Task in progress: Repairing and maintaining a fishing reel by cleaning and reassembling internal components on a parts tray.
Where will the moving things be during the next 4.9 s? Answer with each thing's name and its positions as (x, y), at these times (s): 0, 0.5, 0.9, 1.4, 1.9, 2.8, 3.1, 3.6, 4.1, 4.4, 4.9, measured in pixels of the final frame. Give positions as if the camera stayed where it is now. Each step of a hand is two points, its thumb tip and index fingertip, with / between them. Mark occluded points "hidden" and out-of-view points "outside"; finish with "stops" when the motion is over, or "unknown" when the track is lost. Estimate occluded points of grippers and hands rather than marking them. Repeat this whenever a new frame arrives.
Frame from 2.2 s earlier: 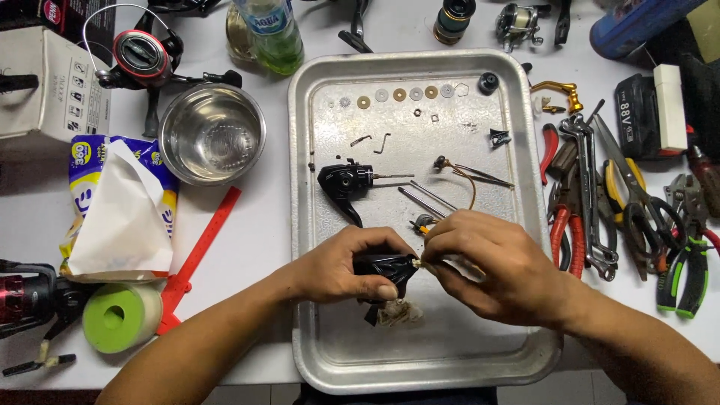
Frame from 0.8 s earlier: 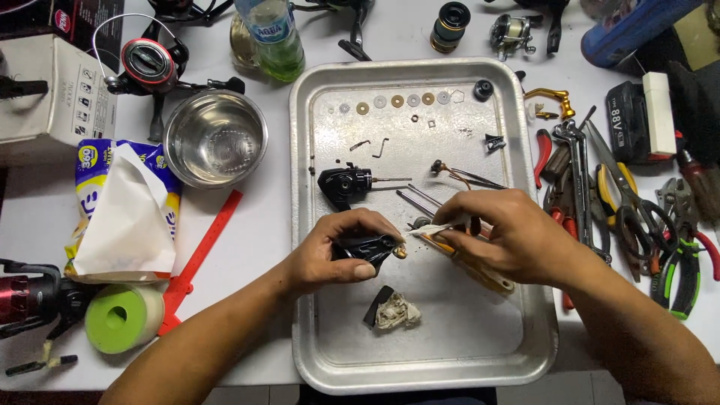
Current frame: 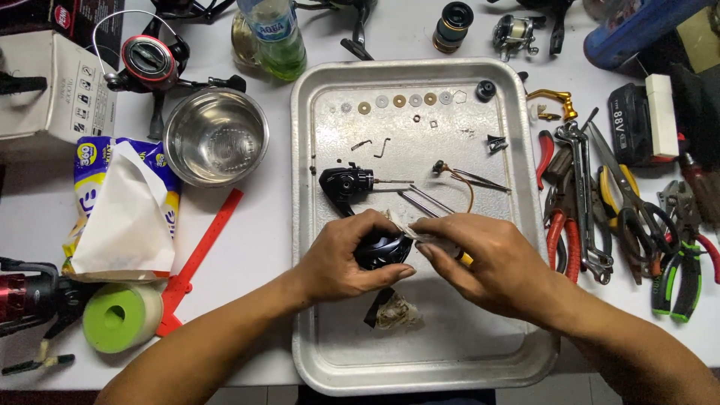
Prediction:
black reel rotor: (381, 250) (381, 245) (384, 251) (395, 254) (397, 255) (384, 256) (384, 256) (390, 258) (368, 245) (380, 260) (370, 241)
small white cleaning tissue: (425, 237) (418, 233) (430, 235) (426, 235) (428, 238) (418, 235) (414, 235) (421, 237) (402, 256) (408, 245) (407, 245)
left hand: (410, 270)/(399, 233) (408, 262)/(398, 228) (414, 269)/(404, 236) (410, 256)/(399, 240) (408, 253)/(398, 242) (414, 267)/(401, 240) (412, 268)/(401, 240) (411, 266)/(400, 244) (399, 267)/(391, 252) (413, 275)/(399, 250) (399, 256)/(391, 250)
right hand: (421, 245)/(409, 224) (424, 244)/(412, 233) (419, 238)/(415, 222) (415, 236)/(411, 224) (418, 242)/(413, 231) (420, 235)/(411, 226) (417, 235)/(408, 231) (418, 239)/(411, 234) (413, 266)/(407, 262) (418, 244)/(411, 242) (416, 258)/(405, 256)

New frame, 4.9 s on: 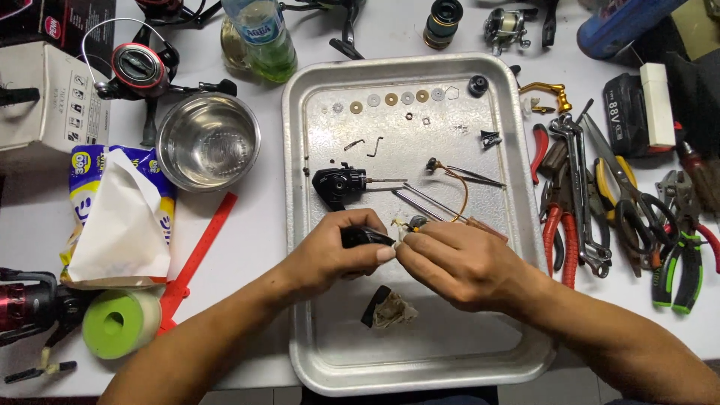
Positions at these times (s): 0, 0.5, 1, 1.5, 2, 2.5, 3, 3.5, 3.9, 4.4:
black reel rotor: (363, 241) (365, 243) (389, 273) (369, 255) (370, 258) (369, 254) (371, 258) (367, 255) (366, 250) (362, 244)
small white cleaning tissue: (398, 244) (399, 252) (416, 245) (439, 208) (412, 240) (401, 234) (407, 247) (407, 252) (397, 248) (442, 220)
left hand: (392, 255)/(385, 250) (395, 253)/(386, 252) (406, 275)/(391, 263) (392, 279)/(385, 247) (397, 286)/(389, 251) (400, 276)/(388, 244) (404, 281)/(392, 249) (398, 280)/(387, 248) (395, 273)/(385, 242) (378, 267)/(374, 236)
right hand: (406, 257)/(397, 256) (413, 251)/(403, 252) (408, 251)/(404, 249) (433, 208)/(427, 201) (410, 249)/(407, 259) (405, 251)/(398, 257) (414, 250)/(405, 256) (409, 262)/(398, 253) (415, 251)/(403, 252) (428, 231)/(423, 222)

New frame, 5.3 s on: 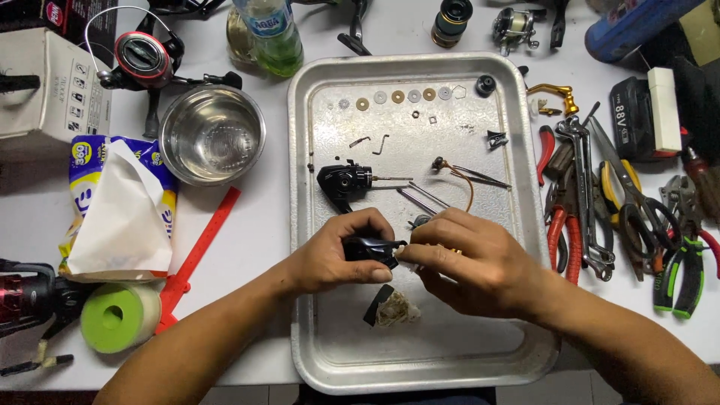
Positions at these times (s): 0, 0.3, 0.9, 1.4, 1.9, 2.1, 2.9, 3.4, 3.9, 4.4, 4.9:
small white cleaning tissue: (406, 258) (411, 259) (400, 258) (403, 252) (407, 251) (414, 243) (407, 240) (411, 236) (411, 232) (409, 232) (415, 227)
left hand: (389, 275)/(390, 245) (393, 276)/(394, 248) (396, 269)/(393, 254) (400, 268)/(398, 247) (410, 278)/(400, 246) (411, 275)/(399, 242) (400, 271)/(390, 239) (414, 270)/(397, 242) (413, 267)/(399, 245) (412, 268)/(398, 244) (407, 259)/(394, 231)
right hand: (411, 255)/(404, 258) (420, 254)/(405, 259) (413, 254)/(403, 261) (414, 251)/(407, 257) (410, 254)/(409, 250) (415, 244)/(417, 231) (415, 243)/(409, 242) (416, 237)/(410, 233) (417, 236)/(411, 233) (414, 233)/(409, 232) (420, 230)/(418, 226)

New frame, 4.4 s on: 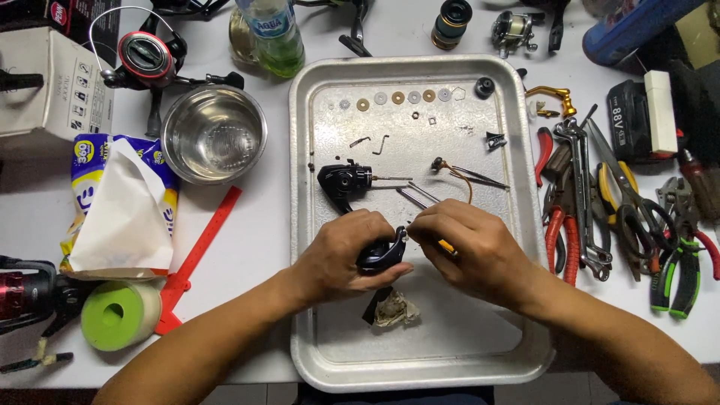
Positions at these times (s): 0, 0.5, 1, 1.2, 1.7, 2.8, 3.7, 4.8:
black reel rotor: (381, 253) (377, 239) (381, 248) (386, 251) (386, 247) (386, 245) (382, 252) (378, 239)
small white cleaning tissue: (408, 231) (415, 226) (412, 242) (412, 241) (408, 233) (419, 234) (409, 247) (402, 246)
left hand: (412, 266)/(398, 242) (406, 258)/(394, 230) (400, 271)/(402, 238) (416, 272)/(407, 238) (413, 262)/(401, 230) (405, 272)/(403, 231) (409, 287)/(403, 239) (403, 265)/(394, 226)
right hand: (414, 232)/(409, 231) (419, 229)/(417, 225) (424, 244)/(419, 241) (416, 246)/(414, 244) (409, 233)/(406, 229) (428, 236)/(422, 237) (417, 239)/(411, 244) (413, 245)/(406, 248)

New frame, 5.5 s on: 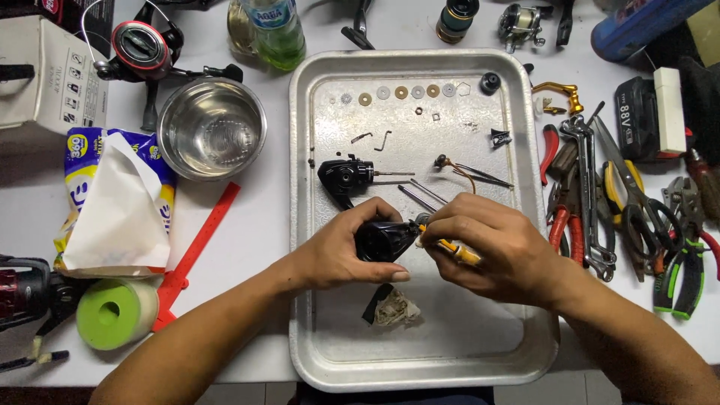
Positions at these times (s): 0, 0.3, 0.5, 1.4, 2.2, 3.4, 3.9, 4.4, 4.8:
black reel rotor: (384, 241) (384, 242) (384, 242) (386, 256) (384, 251) (396, 253) stops
small white cleaning tissue: (422, 240) (414, 245) (416, 240) (417, 246) (437, 228) (430, 233) stops
left hand: (405, 276)/(402, 228) (405, 275)/(403, 231) (405, 276)/(404, 232) (407, 282)/(408, 241) (409, 278)/(405, 238) (416, 276)/(421, 231) stops
right hand: (425, 244)/(419, 241) (418, 248)/(411, 244) (424, 238)/(413, 244) (428, 248)/(421, 255) (441, 231)/(435, 225) (434, 243)/(434, 242) (437, 240)/(428, 240) (439, 241)/(431, 242) (436, 238)/(429, 235)

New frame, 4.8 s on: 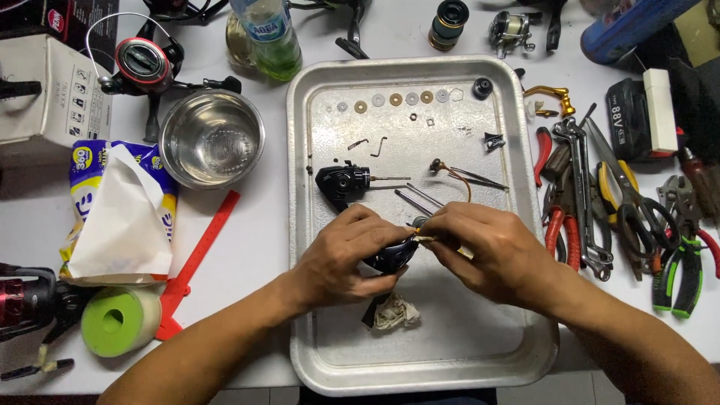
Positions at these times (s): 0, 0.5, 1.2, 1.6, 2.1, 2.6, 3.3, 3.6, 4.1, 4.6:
black reel rotor: (389, 254) (386, 256) (383, 247) (386, 258) (388, 260) (396, 269) (383, 257) (384, 258) (381, 249) (380, 249)
small white cleaning tissue: (422, 239) (417, 244) (425, 242) (412, 257) (428, 255) (445, 227) (400, 270) (410, 253) (405, 262) (408, 260)
left hand: (408, 272)/(414, 238) (405, 276)/(414, 237) (405, 265)/(408, 227) (408, 276)/(415, 237) (411, 284)/(419, 244) (415, 293)/(419, 247) (407, 278)/(405, 238) (411, 279)/(408, 237) (408, 269)/(405, 225) (407, 268)/(405, 223)
right hand: (430, 239)/(423, 236) (429, 236)/(417, 240) (436, 239)/(427, 244) (425, 252)/(422, 260) (439, 248)/(434, 253) (445, 236)/(433, 225) (410, 266)/(404, 266) (415, 256)/(408, 252) (409, 268)/(404, 254) (414, 253)/(407, 248)

